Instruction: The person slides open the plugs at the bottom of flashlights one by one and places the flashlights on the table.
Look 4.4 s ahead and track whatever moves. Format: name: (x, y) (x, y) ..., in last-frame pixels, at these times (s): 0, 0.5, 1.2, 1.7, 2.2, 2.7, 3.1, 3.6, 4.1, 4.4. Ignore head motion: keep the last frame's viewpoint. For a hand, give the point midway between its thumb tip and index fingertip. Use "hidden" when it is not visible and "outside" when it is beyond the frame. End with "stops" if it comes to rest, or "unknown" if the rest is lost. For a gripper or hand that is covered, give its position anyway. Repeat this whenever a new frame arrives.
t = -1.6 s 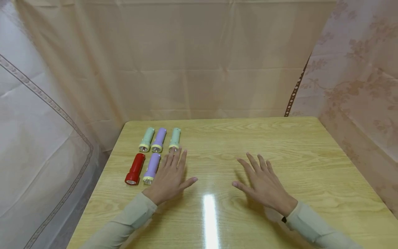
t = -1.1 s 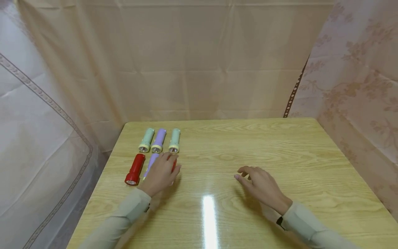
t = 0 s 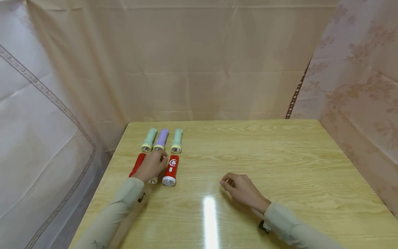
right hand: (221, 183) (208, 183) (195, 184) (188, 185) (181, 186) (177, 183) (174, 182) (173, 181) (175, 179) (175, 179)

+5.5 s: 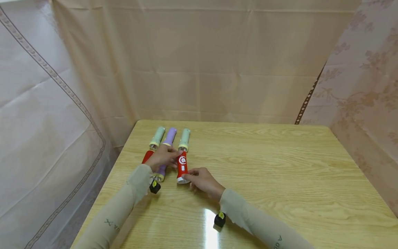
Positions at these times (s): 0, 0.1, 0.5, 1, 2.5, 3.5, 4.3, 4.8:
red flashlight with white logo and white rim: (183, 167) (183, 167) (185, 168) (191, 169) (209, 172) (221, 174) (226, 177) (226, 175)
left hand: (181, 154) (181, 154) (183, 154) (189, 155) (206, 157) (217, 160) (221, 162) (222, 161)
right hand: (184, 175) (184, 176) (187, 176) (193, 177) (211, 179) (223, 182) (228, 184) (228, 183)

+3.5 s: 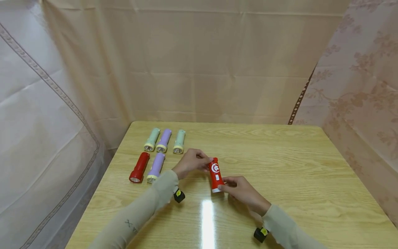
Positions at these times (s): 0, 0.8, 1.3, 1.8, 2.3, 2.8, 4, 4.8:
red flashlight with white logo and white rim: (216, 175) (221, 177) (221, 175) (222, 174) (225, 176) (226, 180) stops
left hand: (212, 161) (216, 162) (217, 162) (219, 161) (223, 166) (227, 174) stops

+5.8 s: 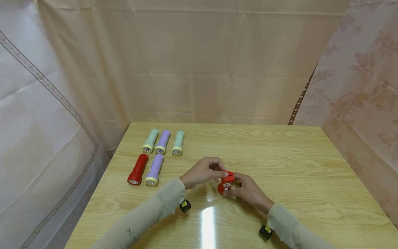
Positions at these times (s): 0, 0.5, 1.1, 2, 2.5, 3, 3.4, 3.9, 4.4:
left hand: (227, 174) (228, 174) (229, 175) (227, 177) (224, 169) (223, 166) stops

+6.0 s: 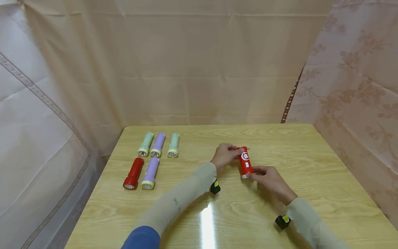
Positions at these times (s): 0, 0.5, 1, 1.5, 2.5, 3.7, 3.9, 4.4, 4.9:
red flashlight with white logo and white rim: (246, 163) (255, 159) (263, 156) (266, 156) stops
left hand: (243, 150) (252, 147) (260, 145) (264, 145) (264, 147) (260, 150) (258, 150) (251, 152) (244, 156)
right hand: (248, 172) (257, 168) (265, 165) (268, 164) (270, 163) (270, 161) (272, 159) (271, 156) (261, 159)

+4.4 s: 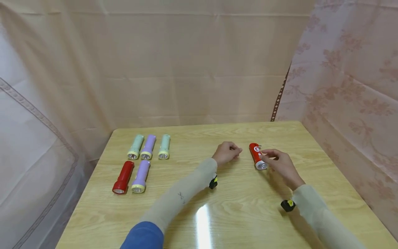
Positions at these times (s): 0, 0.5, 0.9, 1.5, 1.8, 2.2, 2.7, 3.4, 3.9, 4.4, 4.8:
left hand: (241, 151) (235, 155) (231, 163) (224, 171) (222, 174) (217, 173) (196, 159) (155, 147) (139, 149) (135, 151) (136, 153)
right hand: (261, 154) (252, 157) (245, 162) (236, 175) (233, 176) (230, 178) (219, 179) (200, 181) (184, 184) (171, 187) (159, 190)

